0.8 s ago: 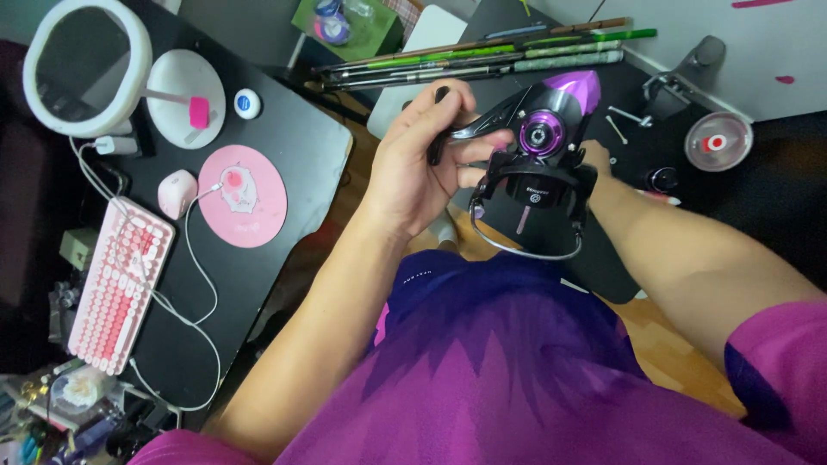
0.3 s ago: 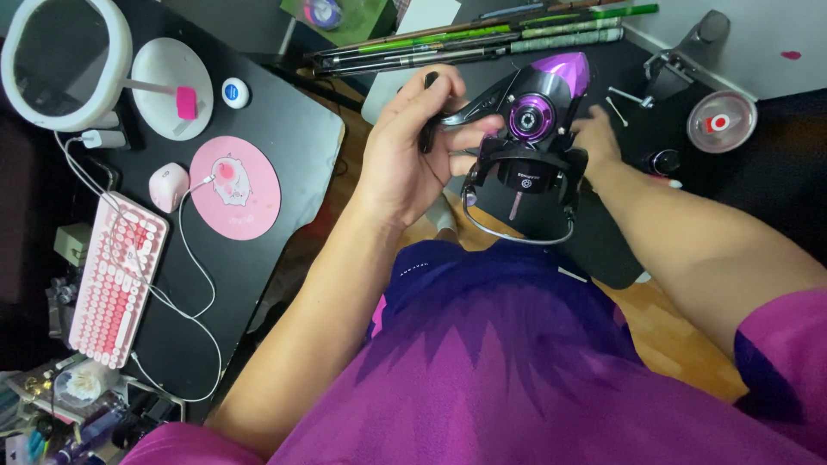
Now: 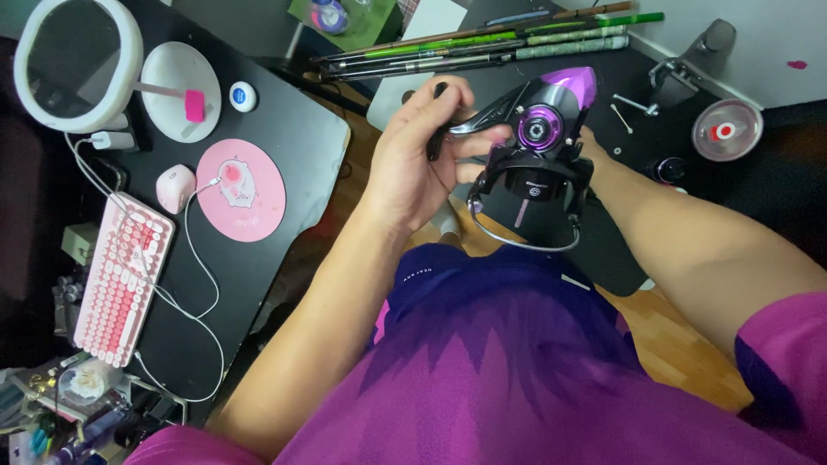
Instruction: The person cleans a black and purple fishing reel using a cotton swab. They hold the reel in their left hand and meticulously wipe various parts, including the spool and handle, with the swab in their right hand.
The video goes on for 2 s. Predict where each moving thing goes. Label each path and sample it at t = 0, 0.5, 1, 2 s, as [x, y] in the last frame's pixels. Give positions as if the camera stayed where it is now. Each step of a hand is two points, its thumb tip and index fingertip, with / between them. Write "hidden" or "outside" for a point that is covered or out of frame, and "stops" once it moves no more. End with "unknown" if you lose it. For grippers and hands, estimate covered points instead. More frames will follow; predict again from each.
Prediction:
black and purple fishing reel: [539, 142] [561, 103] [705, 84] [731, 160]
black reel crank handle: hidden hidden [695, 169] [822, 232]
left hand: [445, 91]/[466, 99] [465, 75]/[494, 52] [593, 97]/[623, 41] [727, 206]/[764, 99]
right hand: [533, 134]/[532, 123] [573, 148]/[572, 135] [728, 142]/[724, 130] outside

